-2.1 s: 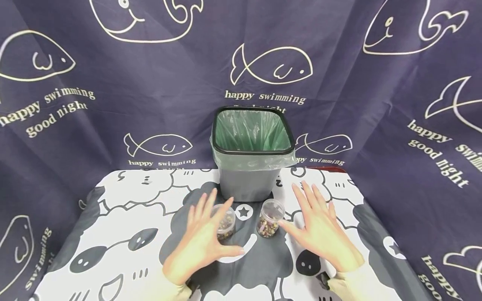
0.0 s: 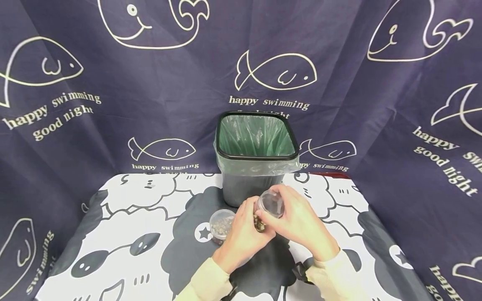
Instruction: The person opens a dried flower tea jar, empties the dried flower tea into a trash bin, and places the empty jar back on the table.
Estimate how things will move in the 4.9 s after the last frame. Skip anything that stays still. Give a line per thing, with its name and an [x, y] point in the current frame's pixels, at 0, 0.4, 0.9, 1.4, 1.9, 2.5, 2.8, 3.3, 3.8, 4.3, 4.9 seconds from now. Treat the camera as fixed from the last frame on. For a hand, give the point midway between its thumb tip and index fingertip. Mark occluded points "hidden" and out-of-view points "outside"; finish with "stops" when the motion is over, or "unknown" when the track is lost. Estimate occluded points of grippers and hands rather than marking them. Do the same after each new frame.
clear plastic jar of dried flower tea: [264, 214] [260, 208] [251, 207] [249, 208] [246, 208] [246, 210] [246, 211] [245, 210] stops
clear plastic screw lid: [272, 203] [269, 199] [264, 200] [263, 201] [260, 202] [260, 204] stops
left hand: [271, 215] [266, 208] [256, 208] [252, 211] [251, 210] [253, 213] [252, 215] stops
right hand: [270, 203] [265, 198] [260, 198] [259, 200] [258, 198] [260, 196] [262, 198] [261, 198] [261, 201] [258, 203] [258, 203]

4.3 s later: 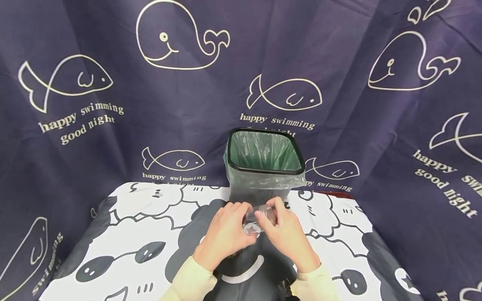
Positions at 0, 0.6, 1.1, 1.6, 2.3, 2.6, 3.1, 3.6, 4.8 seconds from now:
right hand: [265, 213] [265, 213] [266, 212] [265, 213] [265, 214] [265, 215] [263, 217] [262, 219] [264, 227]

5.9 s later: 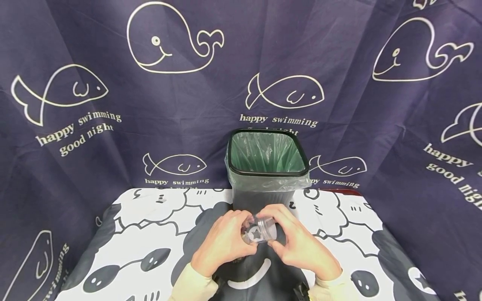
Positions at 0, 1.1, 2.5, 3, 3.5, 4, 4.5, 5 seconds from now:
right hand: [268, 231] [270, 220] [267, 221] [269, 223] [272, 228] [273, 230] [268, 217] [271, 221]

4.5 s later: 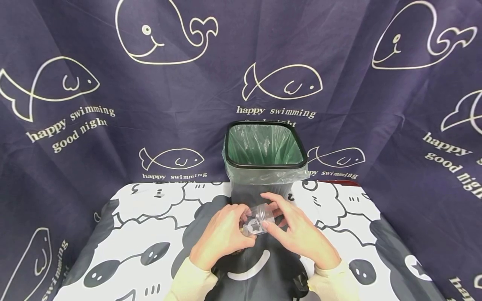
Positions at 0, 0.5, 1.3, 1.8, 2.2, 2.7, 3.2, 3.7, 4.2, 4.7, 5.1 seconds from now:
clear plastic screw lid: [266, 216] [266, 216] [267, 217] [267, 219] [268, 220] [268, 221] [268, 222] [270, 222] [272, 220] [277, 216] [286, 216]
right hand: [266, 211] [269, 215] [268, 217] [270, 219] [272, 221] [272, 223] [273, 223] [275, 224] [277, 222] [281, 218] [290, 219]

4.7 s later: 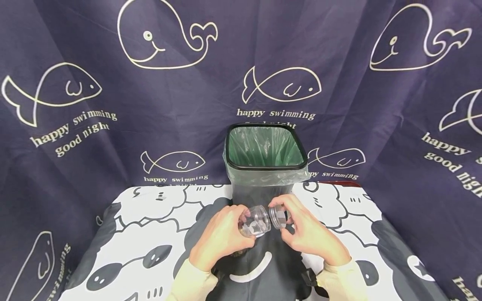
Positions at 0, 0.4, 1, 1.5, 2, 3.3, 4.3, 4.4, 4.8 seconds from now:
clear plastic jar of dried flower tea: [252, 222] [253, 222] [252, 222] [252, 221] [251, 221] [248, 218] [244, 205] [245, 202] [244, 189]
clear plastic screw lid: [278, 217] [287, 217] [301, 228] [301, 242] stops
left hand: [254, 230] [254, 230] [253, 228] [252, 228] [252, 228] [249, 224] [245, 211] [244, 208] [241, 195]
right hand: [282, 219] [291, 219] [304, 230] [304, 242] [302, 246] stops

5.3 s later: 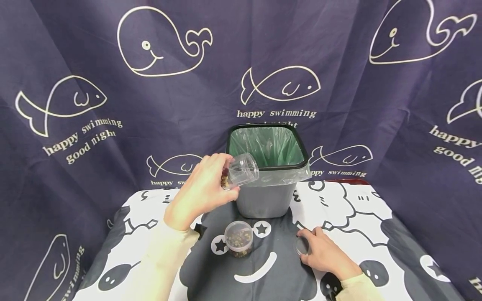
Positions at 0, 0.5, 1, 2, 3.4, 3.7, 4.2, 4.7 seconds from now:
clear plastic jar of dried flower tea: [240, 171] [242, 153] [240, 138] [240, 126] [247, 121] [249, 126] [250, 120] [254, 118]
left hand: [238, 177] [239, 157] [240, 143] [243, 129] [247, 122] [249, 124] [253, 122] [254, 120]
right hand: [304, 248] [305, 248] [305, 248] [304, 246] [277, 150] [273, 126] [258, 119] [258, 121]

